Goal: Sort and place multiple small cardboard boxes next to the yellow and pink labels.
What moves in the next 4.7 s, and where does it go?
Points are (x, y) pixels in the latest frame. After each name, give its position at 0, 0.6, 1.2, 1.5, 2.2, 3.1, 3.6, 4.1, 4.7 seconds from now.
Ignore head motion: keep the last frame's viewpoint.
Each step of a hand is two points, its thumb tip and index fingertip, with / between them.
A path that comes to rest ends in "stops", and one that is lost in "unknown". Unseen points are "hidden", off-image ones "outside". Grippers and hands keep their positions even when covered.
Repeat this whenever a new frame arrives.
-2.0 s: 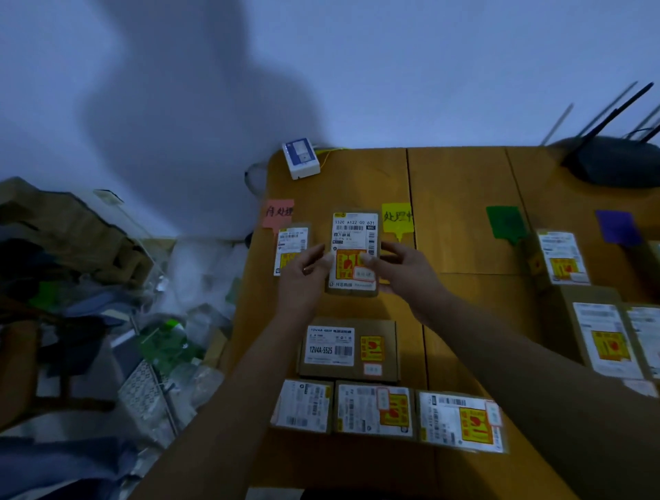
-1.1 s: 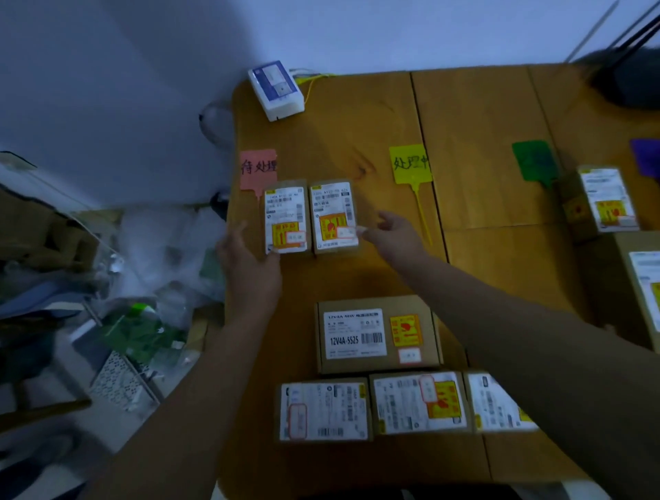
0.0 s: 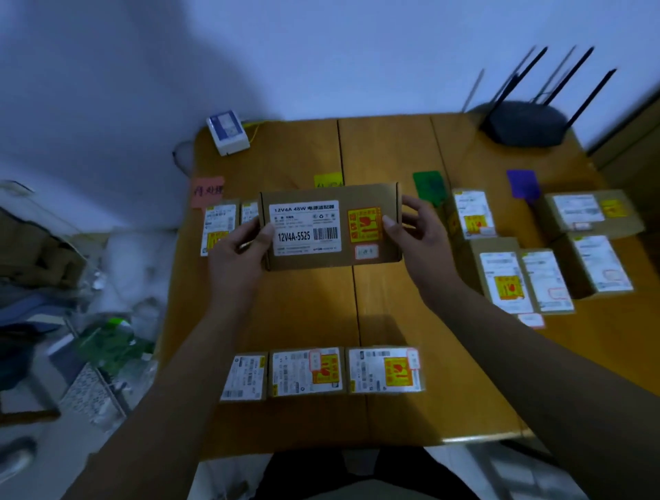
wide flat cardboard box labeled 12V4A-5525: (331, 226) (393, 254) (398, 238) (382, 219) stops
small cardboard box with yellow fragile sticker: (385, 370) (385, 370) (385, 370) (385, 370) (385, 370) (405, 292) (405, 270) (404, 308) (377, 279)
left hand: (271, 225)/(261, 218) (333, 253)/(317, 246) (355, 236)/(344, 231) (344, 217)/(338, 214) (401, 296)/(396, 275) (378, 289)/(364, 257) (385, 287)/(370, 251) (390, 319)/(374, 290) (367, 287)/(358, 271)
right hand: (389, 221)/(397, 198) (449, 244)/(452, 226) (436, 230)/(440, 227) (408, 214)/(414, 211) (398, 273)/(401, 253) (425, 306)/(408, 307) (431, 285)/(415, 277) (427, 315)/(417, 309) (390, 280)/(385, 284)

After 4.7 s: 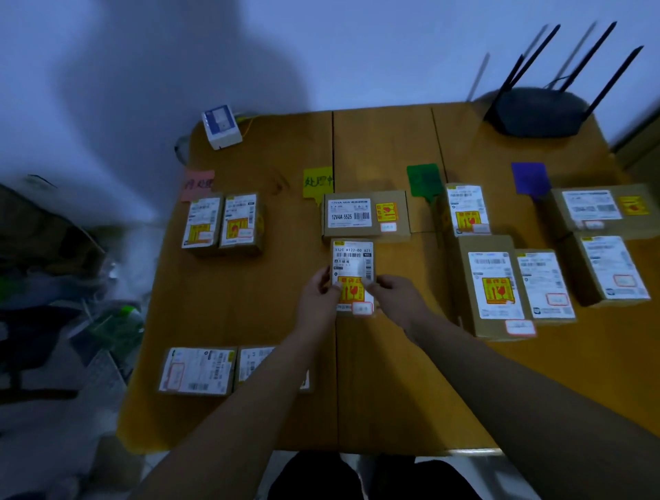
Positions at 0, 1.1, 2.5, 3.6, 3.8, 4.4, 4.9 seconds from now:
small cardboard box with yellow fragile sticker: (261, 367) (279, 366) (387, 237) (369, 271) stops
small cardboard box with white shipping label: (197, 371) (197, 371) (197, 371) (197, 371) (197, 371) (167, 253) (174, 189)
left hand: (338, 283)/(332, 267) (276, 389)/(293, 334) (360, 242)/(357, 218) (258, 338)/(256, 284) (191, 411)/(212, 327) (139, 261)/(126, 199) (172, 231)/(180, 210)
right hand: (363, 277)/(361, 281) (326, 296)/(341, 282) (398, 247)/(412, 234) (321, 271)/(325, 259) (265, 293)/(272, 284) (208, 263)/(211, 253) (203, 187)/(224, 154)

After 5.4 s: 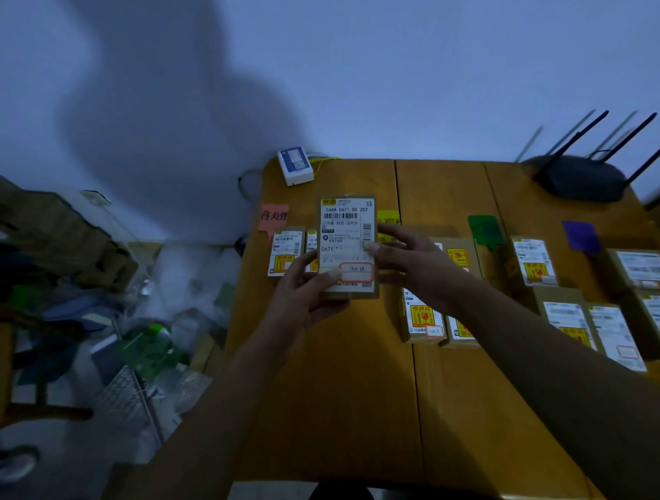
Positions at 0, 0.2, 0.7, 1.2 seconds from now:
small cardboard box with white shipping label: (348, 246) (340, 252) (285, 304) (274, 299)
left hand: (338, 275)/(328, 254) (332, 282)/(323, 263) (281, 318)/(283, 318) (271, 310)/(267, 309)
right hand: (371, 248)/(367, 227) (364, 257)/(361, 238) (300, 309)/(307, 300) (297, 308)/(305, 302)

